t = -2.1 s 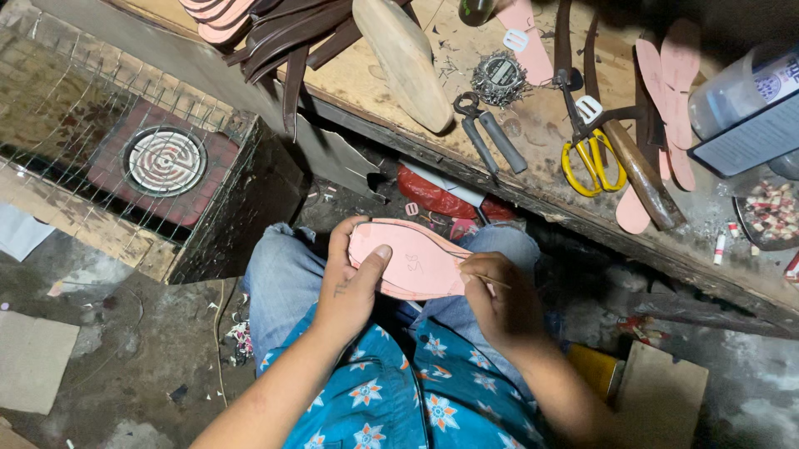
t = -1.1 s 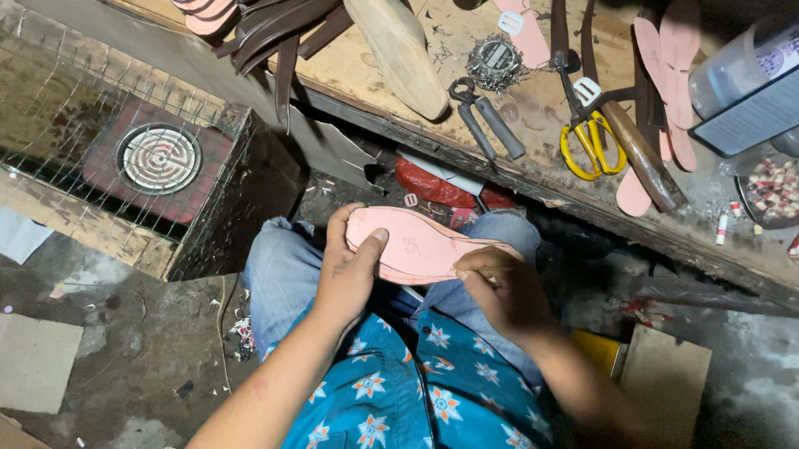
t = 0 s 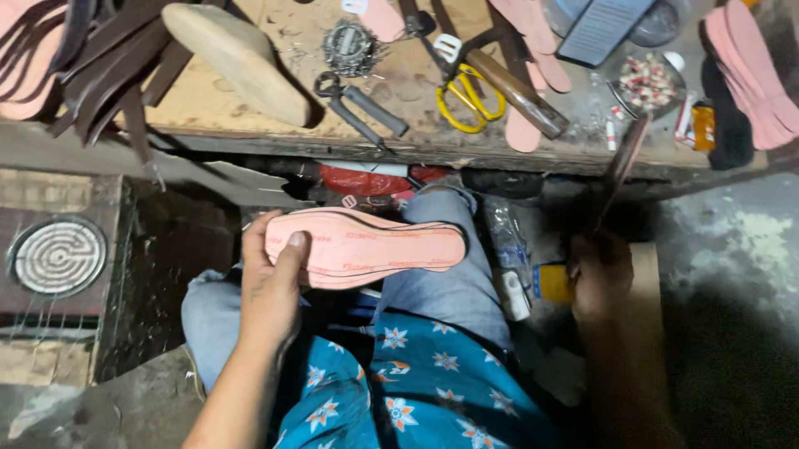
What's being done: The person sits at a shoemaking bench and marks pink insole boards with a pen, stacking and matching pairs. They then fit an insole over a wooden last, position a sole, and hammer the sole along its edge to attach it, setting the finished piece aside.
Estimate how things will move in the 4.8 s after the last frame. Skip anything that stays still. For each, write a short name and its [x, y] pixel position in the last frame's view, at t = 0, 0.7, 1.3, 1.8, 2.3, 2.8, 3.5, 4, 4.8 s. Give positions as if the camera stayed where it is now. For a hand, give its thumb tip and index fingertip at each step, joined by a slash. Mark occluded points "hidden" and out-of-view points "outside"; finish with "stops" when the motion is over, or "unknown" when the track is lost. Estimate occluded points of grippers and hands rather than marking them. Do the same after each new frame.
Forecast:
stack of pink insole boards: [362, 248] [346, 250] [369, 245] [376, 239] [375, 240] [374, 244] [368, 245] [370, 244] [348, 255]
pink insole template marked 58: [621, 172] [535, 245] [390, 245] [388, 242] [385, 244] [379, 251] [371, 247] [374, 246] [351, 256]
thin yellow pen: hidden hidden hidden hidden hidden [469, 251] [446, 260] [446, 258] [451, 247]
left hand: [299, 237]/[282, 211] [281, 243]/[265, 210] [339, 253]/[306, 205] [336, 245]/[314, 206] [329, 245]/[308, 207] [314, 248]/[296, 215] [318, 246]/[298, 209] [321, 245]/[302, 210] [300, 256]/[278, 219]
right hand: [579, 241]/[588, 222] [526, 290]/[534, 273] [455, 281]/[449, 231] [448, 277]/[433, 226] [447, 280]/[433, 225] [448, 279]/[445, 229] [423, 269]/[419, 265] [420, 266]/[416, 262] [430, 252]/[415, 249]

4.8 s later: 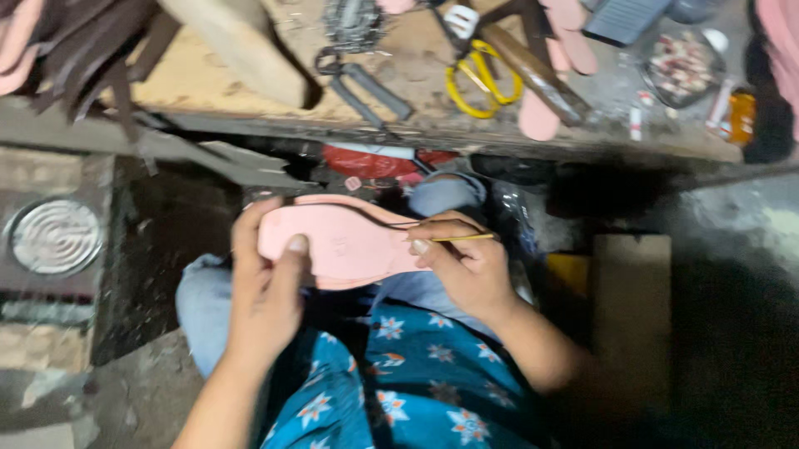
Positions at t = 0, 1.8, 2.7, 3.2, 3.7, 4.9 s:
stack of pink insole boards: [350, 243] [281, 267] [340, 241] [355, 244] [331, 256] [323, 258]
pink insole template marked 58: [352, 244] [274, 277] [340, 247] [358, 250] [522, 224] [629, 263]
thin yellow pen: [457, 238] [589, 215] [513, 236] [436, 257] hidden hidden
pink insole board: hidden [571, 212] [632, 267] stops
pink insole board: hidden hidden hidden hidden [518, 226] [626, 267]
left hand: [299, 243]/[277, 205] [193, 269]/[171, 249] [269, 245]/[250, 209] [281, 239]/[272, 204] [227, 241]/[240, 210] [245, 253]/[237, 217]
right hand: [434, 243]/[419, 239] [574, 206]/[569, 209] [575, 265]/[580, 254] [423, 289]/[423, 231] [509, 286]/[525, 256] [585, 265]/[586, 279]

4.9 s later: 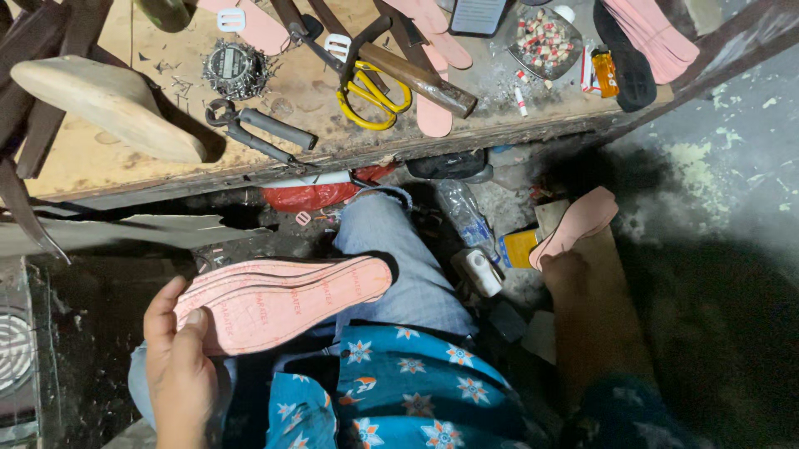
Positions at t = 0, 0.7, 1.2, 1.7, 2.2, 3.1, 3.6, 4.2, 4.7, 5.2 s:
stack of pink insole boards: [282, 299] [284, 297] [304, 281] [310, 263] [310, 261] [311, 267] [311, 265] [309, 268] stops
pink insole template marked 58: [577, 224] [578, 226] [542, 158] [332, 272] [337, 273] [326, 281] [321, 282] [319, 285] stops
left hand: [197, 316]/[182, 283] [209, 313]/[188, 278] [227, 298]/[199, 265] [293, 294]/[227, 248] [287, 293]/[228, 251] [267, 295]/[221, 260] [267, 296]/[217, 261] [266, 298]/[216, 261] [268, 295]/[220, 262] [268, 299]/[214, 260]
right hand: [540, 237]/[545, 249] [569, 218]/[582, 221] [509, 238]/[526, 214] [419, 273]/[393, 238] [425, 275]/[397, 237] [407, 282]/[390, 241] [383, 250]/[372, 253] [370, 264]/[359, 264] [369, 276]/[367, 276] [380, 291]/[356, 261]

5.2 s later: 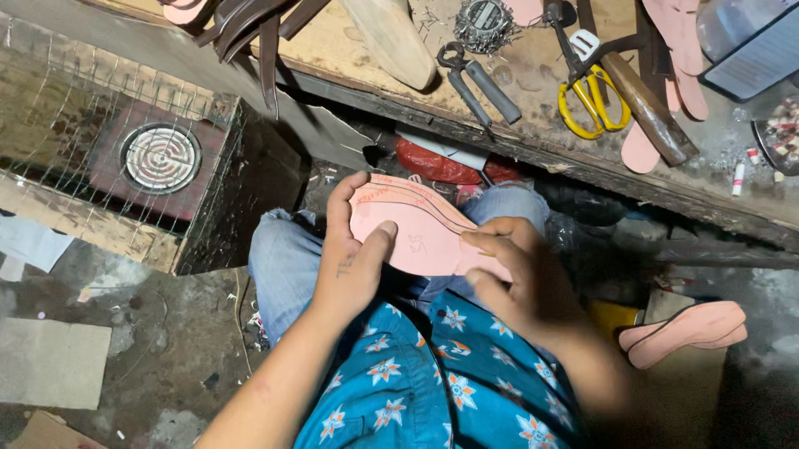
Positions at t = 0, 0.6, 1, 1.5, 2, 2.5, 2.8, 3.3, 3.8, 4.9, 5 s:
stack of pink insole boards: [432, 224] [427, 231] [429, 233] [415, 242] [394, 236] [423, 231] [438, 225] [438, 225] [436, 226] [429, 230] [428, 231]
pink insole template marked 58: [433, 247] [431, 256] [432, 258] [681, 224] [692, 350] [625, 228] [455, 244] [441, 235] [437, 235] [429, 238] [428, 237]
thin yellow pen: [486, 262] [475, 267] [471, 264] hidden hidden hidden [502, 259] [489, 252] [481, 256] [503, 258] [502, 258]
pink insole board: hidden hidden hidden [685, 227] [691, 352] [690, 345] stops
left hand: [389, 232]/[364, 176] [361, 208]/[364, 191] [365, 216]/[368, 197] [339, 224]/[342, 205] [326, 217]/[325, 186] [358, 206]/[350, 173] [409, 242]/[381, 176] [404, 228]/[388, 180] [398, 224]/[382, 179] [377, 217]/[366, 182] [377, 218]/[366, 183]
right hand: [482, 279]/[477, 241] [460, 282]/[469, 247] [459, 286]/[464, 242] [594, 267]/[638, 258] [663, 308]/[690, 319] [593, 271]/[633, 256] [478, 282]/[492, 237] [467, 279]/[477, 228] [462, 282]/[471, 230] [526, 245]/[502, 247] [500, 248]/[485, 249]

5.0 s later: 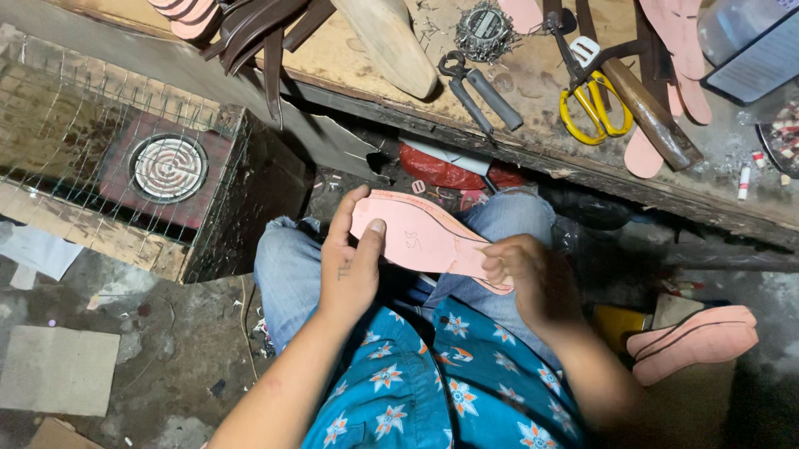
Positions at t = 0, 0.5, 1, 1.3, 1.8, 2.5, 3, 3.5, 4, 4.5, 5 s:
stack of pink insole boards: [432, 237] [435, 238] [436, 234] [434, 236] [450, 236] [426, 240] [408, 239] [440, 239] [435, 238] stops
pink insole template marked 58: [432, 243] [434, 244] [434, 240] [432, 241] [454, 247] [737, 244] [705, 364] [515, 239] [439, 238] stops
thin yellow pen: [506, 263] [498, 259] [497, 263] [493, 268] [496, 260] hidden hidden [558, 272] [499, 266] [496, 261] [490, 262]
pink insole board: hidden hidden hidden hidden hidden [743, 247] [691, 368] [699, 360] stops
left hand: [381, 225]/[369, 190] [384, 228]/[373, 192] [385, 222]/[372, 188] [384, 223]/[371, 189] [420, 257]/[402, 190] [373, 242]/[365, 197] [353, 239]/[341, 190] [383, 229]/[381, 184] [400, 242]/[381, 192] [397, 238]/[382, 193] [391, 236]/[379, 192]
right hand: [505, 253]/[489, 255] [480, 258]/[469, 253] [473, 267]/[464, 266] [470, 270]/[463, 267] [479, 289]/[491, 235] [636, 285]/[664, 295] [677, 326]/[690, 335] [563, 282]/[566, 265] [469, 279]/[485, 226] [467, 277]/[482, 225] [463, 280]/[478, 227]

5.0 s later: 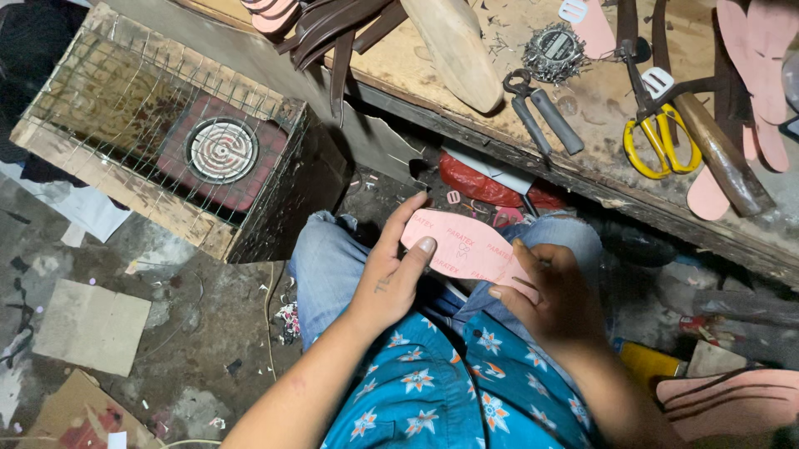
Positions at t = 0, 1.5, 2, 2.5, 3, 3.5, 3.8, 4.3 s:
stack of pink insole boards: [469, 252] [462, 257] [465, 258] [466, 257] [480, 260] [492, 266] [444, 253] [439, 252]
pink insole template marked 58: [471, 251] [464, 253] [467, 254] [467, 254] [503, 263] [554, 283] [687, 381] outside
thin yellow pen: [524, 283] [528, 283] [531, 271] [559, 282] [557, 298] hidden hidden hidden
pink insole board: hidden hidden hidden hidden [510, 268] [575, 287] [704, 387] [733, 432]
left hand: [429, 244]/[422, 199] [417, 241]/[408, 205] [418, 245]/[412, 209] [422, 243]/[412, 205] [479, 295]/[474, 207] [464, 296]/[461, 212] [406, 265]/[401, 196] [393, 250]/[385, 186]
right hand: [493, 297]/[516, 246] [509, 281]/[500, 276] [521, 271]/[513, 264] [539, 273]/[523, 269] [505, 312]/[527, 257] [552, 339]/[594, 303] [646, 366]/[661, 372] [699, 376]/[717, 386]

